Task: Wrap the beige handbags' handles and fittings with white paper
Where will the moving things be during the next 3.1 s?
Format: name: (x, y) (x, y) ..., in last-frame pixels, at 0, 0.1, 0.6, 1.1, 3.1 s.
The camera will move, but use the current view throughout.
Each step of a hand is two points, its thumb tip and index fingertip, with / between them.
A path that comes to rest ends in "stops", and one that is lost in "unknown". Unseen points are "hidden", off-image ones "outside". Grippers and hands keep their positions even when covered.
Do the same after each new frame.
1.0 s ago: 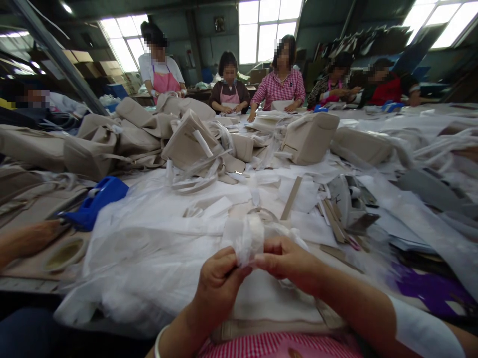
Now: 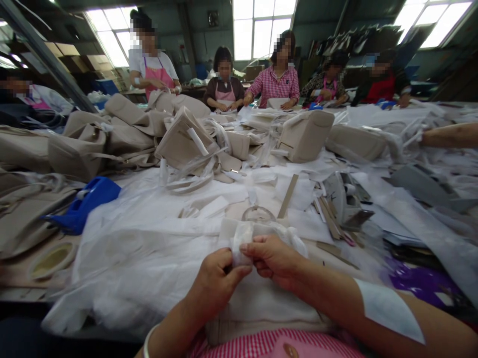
beige handbag with paper-wrapped straps: (261, 280) (261, 281) (262, 280) (261, 283) (273, 250)
white paper sleeve: hidden (225, 289) (225, 289) (226, 271) (253, 256)
left hand: (249, 264)/(242, 274) (246, 252)/(239, 269) (250, 245)/(248, 253) (226, 263)/(221, 269) (252, 258)/(252, 258)
right hand: (241, 247)/(252, 254) (239, 251)/(251, 259) (246, 237)/(252, 251) (245, 237)/(255, 244) (246, 249)/(252, 258)

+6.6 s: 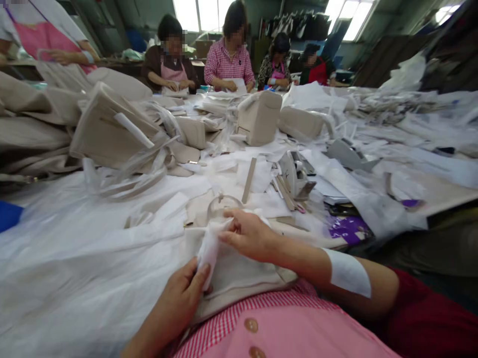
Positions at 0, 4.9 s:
left hand: (211, 264)/(212, 278) (206, 260)/(207, 267)
right hand: (222, 236)/(222, 221) (252, 182)/(252, 186)

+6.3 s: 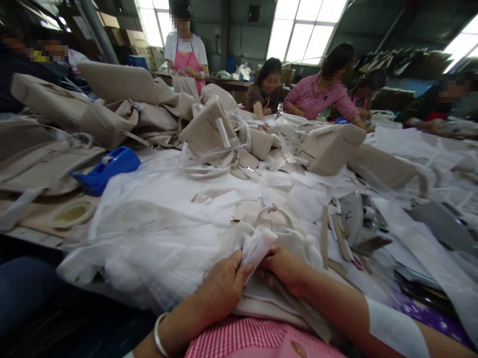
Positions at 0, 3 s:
right hand: (257, 267)/(252, 268) (252, 267)/(245, 261)

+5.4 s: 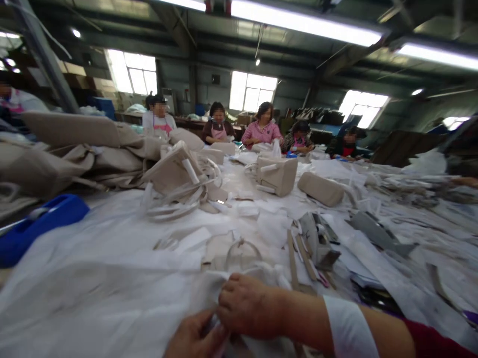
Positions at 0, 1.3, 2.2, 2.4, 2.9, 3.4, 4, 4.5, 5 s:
beige handbag with paper-wrapped straps: (243, 298) (248, 321) (246, 322) (246, 323) (245, 322) (252, 313) (249, 325) stops
white paper sleeve: (217, 323) (221, 308) (224, 317) (226, 316) (230, 313) (234, 311) (222, 321) (221, 327) (222, 333)
small white paper band: hidden hidden (212, 301) (211, 308) (216, 309) (220, 311) hidden hidden (217, 320)
right hand: (223, 328)/(227, 323) (250, 322)/(234, 328) (221, 315)/(225, 331) (221, 321)/(227, 334) (210, 310)/(220, 320) (294, 251)/(309, 258) (220, 300)/(216, 305) (217, 309)/(221, 316) (232, 340)/(218, 323)

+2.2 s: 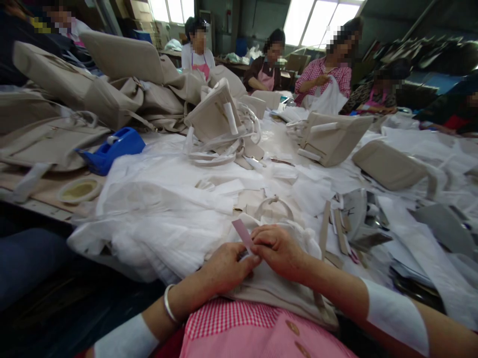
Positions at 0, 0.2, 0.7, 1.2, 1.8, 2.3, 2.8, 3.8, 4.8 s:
white paper sleeve: (252, 249) (254, 248) (257, 248) (260, 248) (250, 251) (249, 254) (250, 258) (247, 263) (251, 258)
small white paper band: (243, 235) (242, 239) (245, 242) (249, 244) hidden hidden (246, 249) hidden (248, 252)
left hand: (259, 258)/(256, 267) (258, 256)/(255, 272) (254, 254)/(248, 274) (259, 250)/(247, 271) (258, 255)/(251, 271) (255, 256)/(251, 272) (253, 255)/(250, 276) (257, 253)/(250, 279) (253, 260)/(247, 282)
right hand: (251, 247)/(253, 258) (253, 251)/(256, 261) (243, 240)/(251, 250) (334, 218)/(350, 229) (250, 236)/(246, 239) (247, 241)/(249, 247) (259, 266)/(248, 251) (246, 250)/(252, 254) (248, 248)/(244, 252)

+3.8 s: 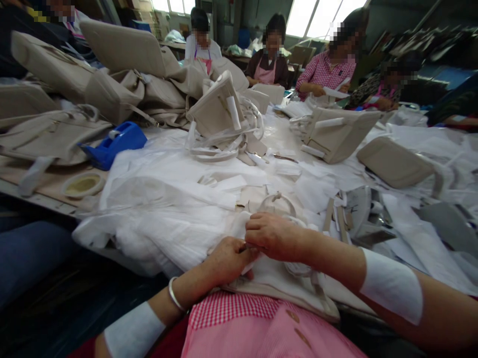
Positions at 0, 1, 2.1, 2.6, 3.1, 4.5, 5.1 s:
white paper sleeve: (251, 259) (255, 253) (251, 255) (253, 253) (257, 249) hidden (258, 238)
left hand: (261, 249)/(254, 274) (257, 255)/(251, 277) (261, 258)/(255, 269) (258, 258)/(254, 266) (260, 252)/(256, 263) unknown
right hand: (250, 246)/(256, 249) (252, 244)/(248, 248) (259, 257)/(258, 256) (260, 264)/(263, 267) (273, 257)/(266, 252) (374, 236)/(376, 247) (253, 244)/(258, 259)

